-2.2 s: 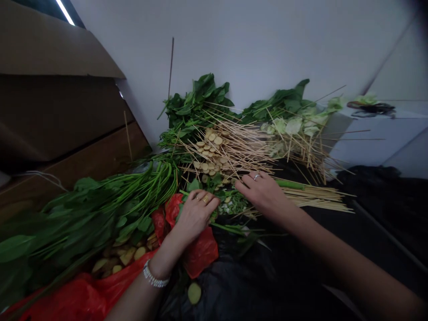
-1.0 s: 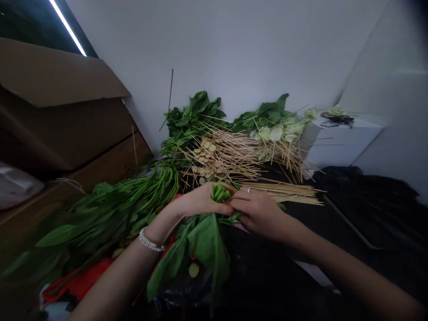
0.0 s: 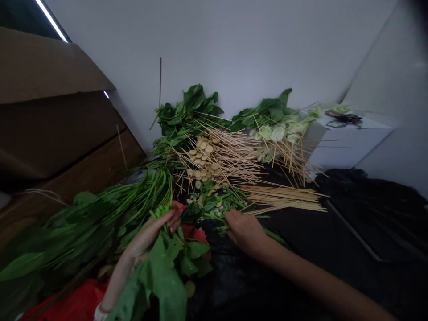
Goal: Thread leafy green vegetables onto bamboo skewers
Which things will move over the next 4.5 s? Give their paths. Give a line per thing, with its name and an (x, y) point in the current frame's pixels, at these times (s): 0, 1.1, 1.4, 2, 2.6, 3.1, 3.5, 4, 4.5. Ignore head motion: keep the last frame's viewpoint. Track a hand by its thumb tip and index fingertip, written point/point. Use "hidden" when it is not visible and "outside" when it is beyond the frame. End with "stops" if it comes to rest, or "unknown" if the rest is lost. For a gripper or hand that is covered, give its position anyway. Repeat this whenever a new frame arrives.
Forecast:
stripped green vegetable stem: (269, 234) (251, 181) (223, 213) hidden hidden hidden hidden hidden hidden
bunch of plucked green leaves: (166, 266) (226, 247) (213, 250) stops
long leafy green stalk: hidden hidden hidden hidden (106, 216) (133, 224) (200, 155) (209, 165) (198, 178)
left hand: (178, 212)/(180, 209) (236, 237)/(238, 212) (202, 226)/(211, 209) unknown
right hand: (228, 229)/(226, 225) (256, 176)/(254, 178) (218, 218)/(213, 211) (219, 279)/(210, 279) (220, 239)/(212, 241) (219, 214)/(212, 200) (238, 185)/(234, 194) (237, 189)/(234, 189) (226, 203)/(227, 200)

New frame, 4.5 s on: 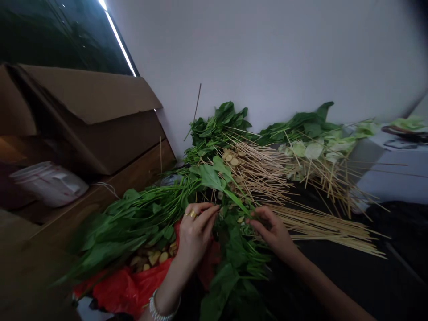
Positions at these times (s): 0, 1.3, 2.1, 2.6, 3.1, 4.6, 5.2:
long leafy green stalk: (224, 189) (225, 187) (226, 191) (222, 197) (217, 216) (210, 210) (220, 215)
bunch of plucked green leaves: hidden (188, 202) (205, 226) (209, 218) (195, 216) hidden (201, 214)
left hand: (215, 214)/(221, 208) (185, 195)/(191, 198) (241, 234)/(243, 229) (208, 207)/(211, 215) (197, 209)/(208, 197) (237, 228)/(242, 224) (209, 204)/(211, 206)
right hand: (251, 221)/(252, 217) (250, 228)/(248, 228) (246, 231)/(246, 227) (245, 231)/(244, 226) (252, 231)/(241, 224) (248, 229)/(242, 222) (248, 227)/(245, 225)

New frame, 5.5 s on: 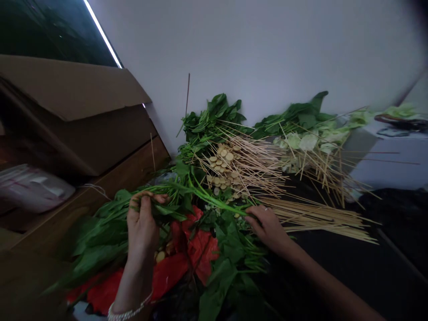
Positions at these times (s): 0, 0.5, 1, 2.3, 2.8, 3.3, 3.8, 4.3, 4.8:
long leafy green stalk: (213, 199) (214, 193) (218, 197) (228, 169) (220, 175) (205, 189) (231, 163) (224, 171) (238, 182)
bunch of plucked green leaves: (167, 209) (201, 216) hidden (200, 209) (196, 215) (233, 230) (220, 228) (210, 191) (225, 214)
left hand: (150, 194)/(153, 195) (211, 207)/(213, 199) (220, 210)/(222, 207) (200, 206)/(200, 203) (244, 213)/(244, 207) (235, 233)/(240, 238) (228, 228)/(231, 224) (213, 181)/(209, 169) (234, 194)/(238, 189)
right hand: (247, 218)/(245, 217) (248, 216)/(242, 212) (240, 229)/(237, 221) (263, 198)/(261, 200) (252, 210)/(251, 215) (251, 219)/(247, 222) (266, 197)/(266, 205) (253, 210)/(253, 219) (255, 206)/(255, 208)

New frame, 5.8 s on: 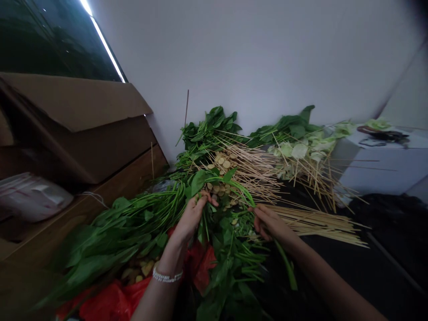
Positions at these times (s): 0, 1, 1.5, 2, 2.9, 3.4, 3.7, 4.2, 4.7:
long leafy green stalk: (246, 194) (242, 210) (244, 203) (247, 190) (238, 190) (234, 199) (234, 201) (235, 202) (234, 207)
bunch of plucked green leaves: (204, 223) (205, 227) (205, 219) (170, 223) (202, 214) (206, 226) (205, 227) (184, 223) (198, 233)
left hand: (209, 195)/(211, 202) (240, 225)/(241, 221) (208, 192)/(208, 197) (163, 194)/(160, 200) (196, 195)/(198, 195) (204, 200)/(206, 195) (201, 202)/(204, 197) (182, 193)/(183, 196) (208, 204)/(207, 204)
right hand: (253, 207)/(249, 212) (241, 221)/(241, 225) (248, 216)/(240, 217) (255, 207)/(252, 203) (256, 214)/(252, 205) (252, 218)/(247, 207) (252, 219)/(245, 206) (250, 219)/(243, 208) (248, 221)/(241, 210)

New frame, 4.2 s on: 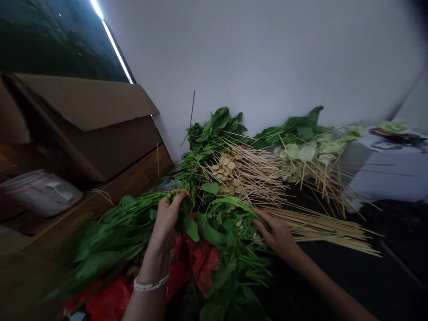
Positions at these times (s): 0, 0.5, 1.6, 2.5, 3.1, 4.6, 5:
long leafy green stalk: (239, 203) (239, 208) (244, 196) (241, 199) (240, 205) (246, 205) (244, 218)
bunch of plucked green leaves: (189, 223) (203, 233) hidden (207, 229) (186, 216) (203, 213) (193, 211)
left hand: (187, 193)/(188, 195) (213, 204)/(212, 204) unknown
right hand: (255, 221)/(248, 210) (253, 223)/(246, 212) (259, 214)/(253, 208) (258, 217)/(251, 209) (255, 221)/(249, 211) (256, 221)/(247, 211) (265, 222)/(248, 212)

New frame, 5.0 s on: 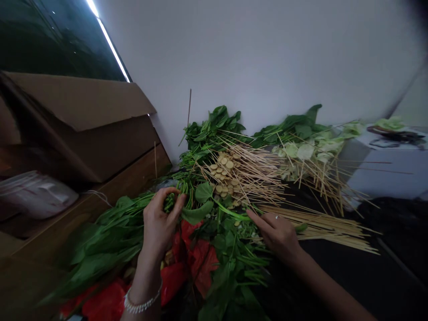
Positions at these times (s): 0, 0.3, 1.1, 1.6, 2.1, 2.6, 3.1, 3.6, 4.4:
long leafy green stalk: (242, 218) (242, 220) (244, 224) (287, 227) (305, 220) (291, 227) (282, 234) (263, 221) (260, 213)
bunch of plucked green leaves: (191, 211) (201, 224) (201, 212) (202, 207) (148, 206) (173, 232) (150, 228) (210, 248) (234, 250)
left hand: (181, 196)/(179, 192) (196, 211)/(209, 203) (238, 231)/(238, 227) (230, 224)/(227, 219) (196, 204)/(203, 196) (216, 236)/(218, 233) (195, 219)/(200, 212) (261, 277)/(264, 242) (227, 221)/(231, 210)
right hand: (264, 222)/(247, 212) (263, 225)/(245, 215) (249, 230)/(243, 222) (250, 232)/(244, 229) (261, 218)/(257, 213) (254, 230)/(245, 224) (244, 242)/(241, 245) (269, 215)/(263, 211) (256, 231)/(258, 219)

